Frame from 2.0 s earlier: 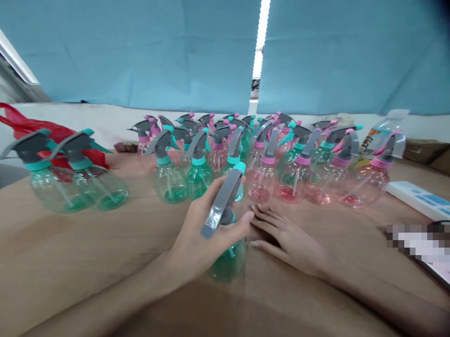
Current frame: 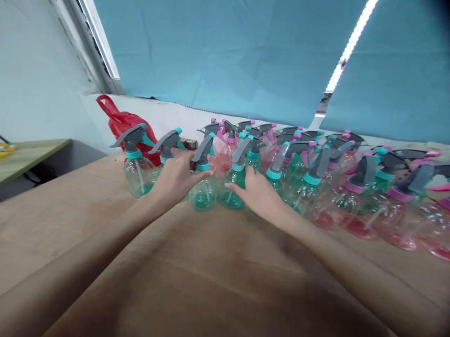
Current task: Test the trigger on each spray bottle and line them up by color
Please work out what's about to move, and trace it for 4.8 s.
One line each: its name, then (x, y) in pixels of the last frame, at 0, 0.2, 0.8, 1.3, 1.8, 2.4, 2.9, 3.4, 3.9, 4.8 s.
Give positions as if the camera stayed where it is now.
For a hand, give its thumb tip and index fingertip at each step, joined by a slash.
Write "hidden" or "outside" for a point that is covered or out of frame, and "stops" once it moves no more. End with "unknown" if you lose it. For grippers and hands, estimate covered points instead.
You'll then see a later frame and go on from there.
green spray bottle with grey trigger head: (202, 179) (203, 176) (203, 174) (204, 169) stops
green spray bottle with grey trigger head: (236, 179) (236, 178) (236, 182) (243, 218) (325, 290) (376, 289) (379, 282) (378, 275) (373, 272) (374, 274)
left hand: (211, 173)/(202, 168) (212, 170)/(202, 165) (207, 176)/(194, 165) (244, 228)/(227, 195) (366, 262)/(342, 223) (393, 258)/(399, 253) (385, 257)/(395, 257) (383, 255)/(391, 247) (382, 255)/(391, 235) (385, 246)/(385, 241)
right hand: (230, 184)/(242, 172) (230, 184)/(241, 173) (229, 189)/(239, 177) (241, 228)/(249, 210) outside/(309, 271) (358, 301)/(336, 246) (352, 297)/(329, 246) (353, 297)/(331, 246) unknown

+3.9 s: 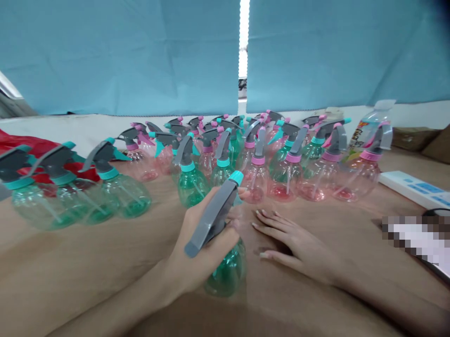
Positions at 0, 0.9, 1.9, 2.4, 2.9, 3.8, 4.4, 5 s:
left hand: (234, 227)/(243, 207) (235, 219)/(238, 214) (238, 226)/(240, 222) (234, 221)/(240, 194) (239, 220)/(240, 194) (237, 218)/(237, 207) (237, 224)/(243, 201) (229, 225)/(240, 213)

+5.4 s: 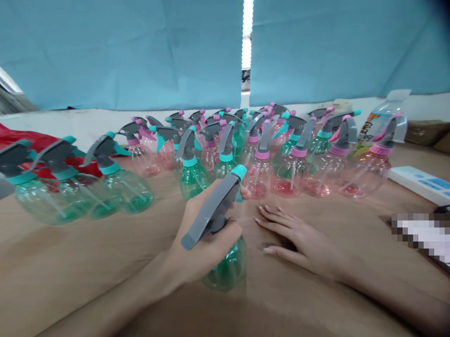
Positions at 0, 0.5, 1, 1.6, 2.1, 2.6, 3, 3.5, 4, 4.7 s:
left hand: (232, 223)/(243, 204) (238, 220)/(247, 190) (237, 217)/(248, 187) (236, 214)/(245, 197) (239, 210)/(244, 199) (237, 211)/(242, 189) (236, 214)/(241, 195) (237, 208)/(240, 182) (238, 210)/(240, 195) (242, 211)/(243, 210)

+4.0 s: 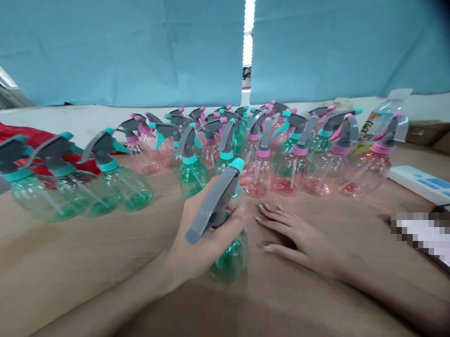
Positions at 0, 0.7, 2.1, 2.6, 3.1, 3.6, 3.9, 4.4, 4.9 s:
green spray bottle with grey trigger head: (224, 232) (223, 238) (225, 237) (173, 240) (154, 198) (165, 184) (165, 182) (159, 180) (158, 174)
green spray bottle with grey trigger head: (192, 169) (192, 169) (192, 169) (192, 169) (192, 169) (193, 178) (194, 177) (194, 187) (192, 262)
left hand: (239, 208)/(241, 193) (242, 208)/(244, 208) (250, 224)/(240, 180) (160, 233)/(154, 219) (147, 190)/(143, 180) (159, 176)/(153, 160) (158, 172)/(155, 160) (149, 183)/(137, 157) (210, 239)/(199, 189)
right hand: (267, 251)/(255, 217) (267, 251)/(256, 218) (245, 301)/(237, 224) (146, 293)/(168, 230) (180, 203)/(201, 182) (178, 188)/(199, 167) (179, 185)/(198, 176) (180, 198)/(202, 186) (161, 308)/(205, 251)

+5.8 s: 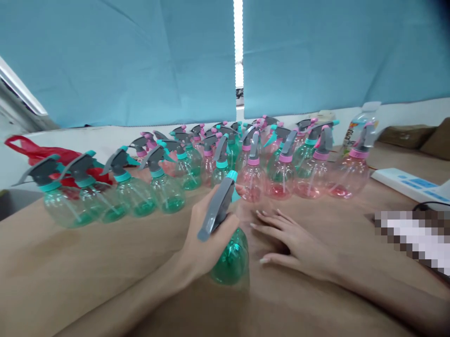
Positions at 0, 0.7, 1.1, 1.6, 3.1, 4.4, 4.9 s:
left hand: (235, 215)/(243, 198) (234, 218)/(234, 211) (236, 216)/(238, 209) (236, 214)/(235, 212) (232, 216)/(232, 213) (235, 216)/(236, 208) (235, 216)/(243, 199)

